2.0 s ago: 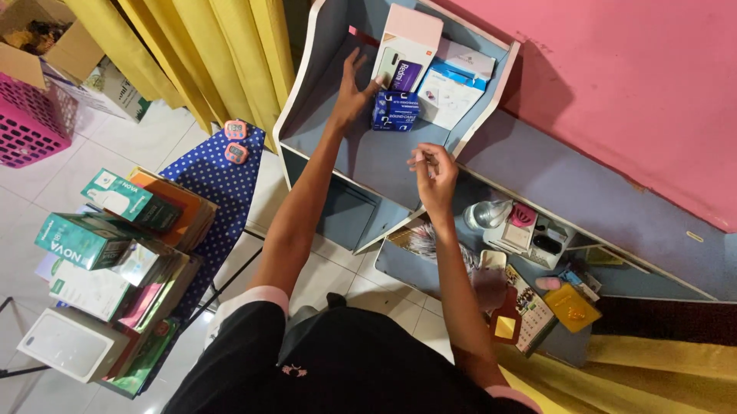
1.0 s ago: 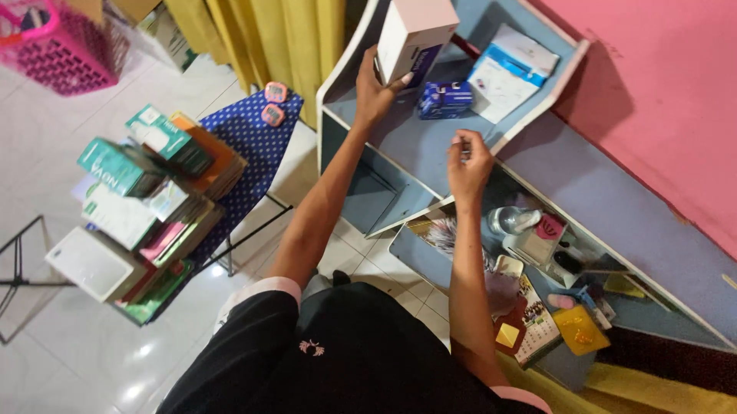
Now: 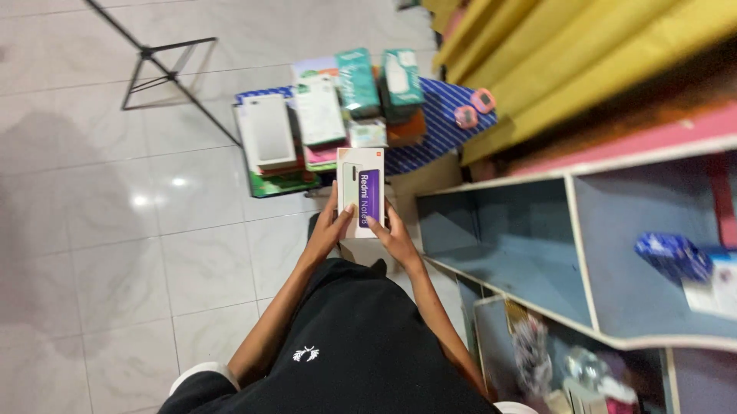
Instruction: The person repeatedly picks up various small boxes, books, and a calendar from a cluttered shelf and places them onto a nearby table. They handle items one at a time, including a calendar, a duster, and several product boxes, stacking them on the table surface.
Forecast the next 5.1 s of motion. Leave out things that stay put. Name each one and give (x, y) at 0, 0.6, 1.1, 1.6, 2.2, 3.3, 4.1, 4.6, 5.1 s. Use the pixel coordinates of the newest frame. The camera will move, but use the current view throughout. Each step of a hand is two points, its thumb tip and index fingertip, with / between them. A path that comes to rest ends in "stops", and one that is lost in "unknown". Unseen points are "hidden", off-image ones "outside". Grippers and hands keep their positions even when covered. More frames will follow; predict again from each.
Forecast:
white Redmi phone box: (362, 192) (260, 121) (263, 117) (272, 132) stops
light blue product box: outside outside outside outside outside outside (473, 249) (354, 184) (318, 116)
left hand: (350, 206)/(336, 180) (252, 131)/(241, 119) (255, 126)/(236, 111) (356, 169)/(361, 169) (642, 291)/(651, 278) outside (459, 222)/(446, 202) (339, 185)/(329, 161) (308, 126)/(296, 110)
right hand: (369, 218)/(375, 195) (272, 146)/(283, 133) (274, 144)/(288, 129) (380, 204)/(382, 197) (704, 362)/(727, 363) outside (500, 255)/(507, 234) (372, 192)/(379, 172) (333, 122)/(341, 108)

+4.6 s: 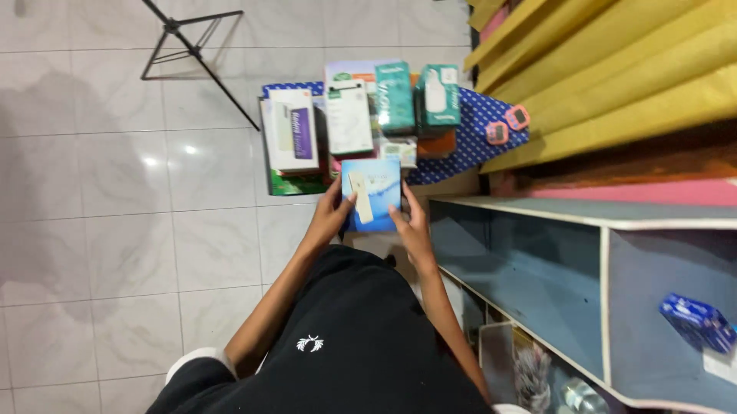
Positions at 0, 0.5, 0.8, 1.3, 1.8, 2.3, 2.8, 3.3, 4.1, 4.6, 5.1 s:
light blue product box: (372, 194) (336, 112) (343, 112) (345, 109) (355, 118) stops
white box with blue trim: (722, 362) (722, 362) (722, 362) (722, 362) (722, 362) (722, 362) (722, 362) outside outside outside outside
left hand: (356, 196)/(347, 167) (327, 124)/(315, 105) (336, 125)/(323, 104) (333, 122)/(326, 98) (382, 182)/(382, 188) (537, 273)/(502, 288) (664, 322)/(624, 330) (694, 312)/(663, 320) (705, 331)/(682, 324) (699, 322)/(679, 313) (696, 318)/(678, 310)
right hand: (391, 206)/(400, 184) (354, 123)/(363, 108) (358, 121)/(369, 106) (348, 140)/(356, 117) (401, 218)/(404, 208) (571, 339)/(576, 326) outside outside outside outside outside

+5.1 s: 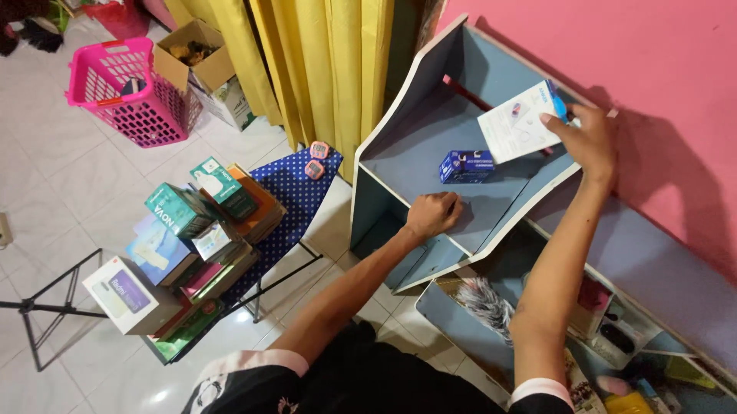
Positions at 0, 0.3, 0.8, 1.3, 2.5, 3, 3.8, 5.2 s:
white box with blue trim: (522, 122) (509, 133) (299, 296) (174, 283) (171, 257) stops
small dark blue box: (466, 167) (466, 167) (466, 167) (466, 167) (466, 167) (466, 167) (505, 198) (218, 281)
left hand: (461, 202)/(452, 206) (443, 195)/(445, 201) (261, 311)/(260, 275) (137, 303)/(124, 294) (150, 296)/(152, 288) (312, 281)/(342, 293) (485, 216)/(478, 173) (179, 307)/(169, 288)
right hand: (545, 120)/(552, 115) (533, 146)/(549, 132) (286, 274)/(295, 259) (171, 288)/(176, 266) (207, 305)/(212, 292) (415, 290)/(424, 281) (503, 217)/(522, 203) (206, 299)/(211, 275)

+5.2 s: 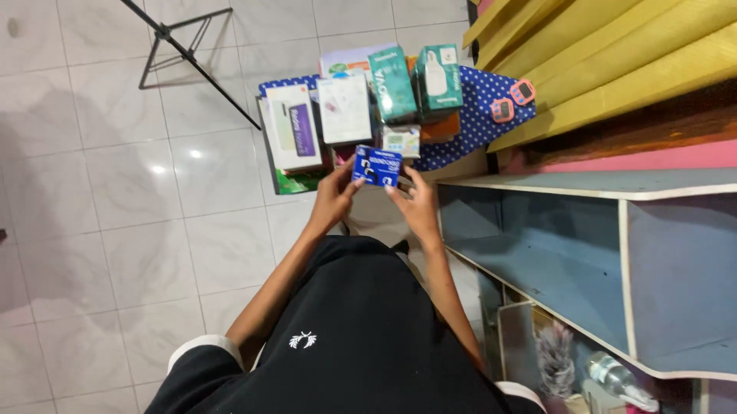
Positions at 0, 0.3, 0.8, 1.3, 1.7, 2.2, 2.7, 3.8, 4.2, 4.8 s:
small dark blue box: (377, 167) (354, 116) (355, 109) (359, 117) stops
mauve cloth: (562, 405) (562, 405) (562, 405) (562, 405) (562, 405) (562, 405) (562, 405) (562, 405) (562, 405) outside
left hand: (363, 180)/(358, 155) (332, 103)/(340, 86) (332, 93)/(331, 74) (369, 183)/(379, 168) (453, 319)/(469, 320) outside (504, 403)/(506, 400) outside outside outside
right hand: (390, 188)/(401, 167) (354, 139)/(380, 119) (354, 132)/(378, 122) (411, 237)/(419, 230) (458, 363)/(463, 357) outside outside outside outside outside

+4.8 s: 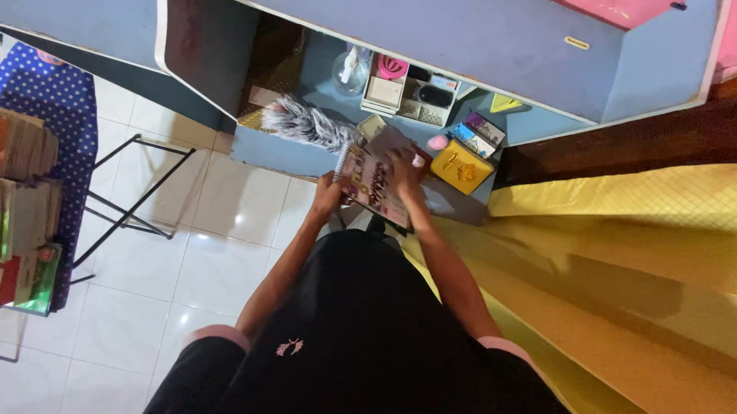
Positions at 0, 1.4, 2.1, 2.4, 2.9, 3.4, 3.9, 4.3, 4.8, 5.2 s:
spiral desk calendar: (372, 184) (275, 190) (158, 278) (47, 303) outside outside outside stops
mauve cloth: (391, 146) (417, 144) stops
small red-framed mirror: (419, 162) (441, 164) stops
left hand: (344, 180)/(349, 182) (255, 239)/(240, 209) (140, 341)/(116, 329) (21, 365)/outside outside outside outside (27, 336)/(59, 336) (112, 283)/(149, 284) (256, 273)/(272, 282)
right hand: (388, 164)/(386, 147) (312, 213)/(309, 203) (183, 287)/(179, 276) (57, 305)/(57, 297) outside outside outside (68, 269)/(85, 266) (237, 271)/(240, 267) (356, 297)/(354, 290)

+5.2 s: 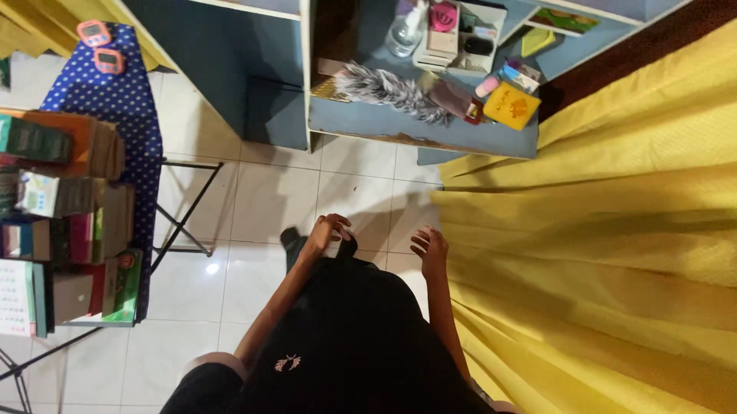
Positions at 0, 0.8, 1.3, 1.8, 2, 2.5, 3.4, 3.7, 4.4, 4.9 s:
gray fluffy duster: (389, 92) (389, 92) (399, 110) (390, 90) (388, 81) (400, 87) (390, 82) (390, 88) (180, 93) (90, 94)
clear spray bottle: (405, 32) (405, 32) (405, 32) (405, 32) (405, 32) (420, 41) (384, 104) (336, 174) (228, 185) (174, 167)
left hand: (334, 215)/(347, 226) (405, 140)/(406, 128) (412, 115)/(422, 95) (405, 104)/(410, 81) (407, 86)/(403, 62) (434, 43)/(423, 7) (401, 84)/(386, 63) (345, 160)/(327, 150) (212, 170)/(189, 165) (151, 147)/(129, 144)
right hand: (430, 230)/(424, 227) (476, 134)/(475, 134) (474, 102)/(475, 99) (482, 99)/(488, 98) (466, 101)/(478, 92) (451, 101)/(457, 94) (421, 126)/(430, 104) (414, 129)/(413, 112) (233, 125)/(233, 120) (138, 104)/(138, 95)

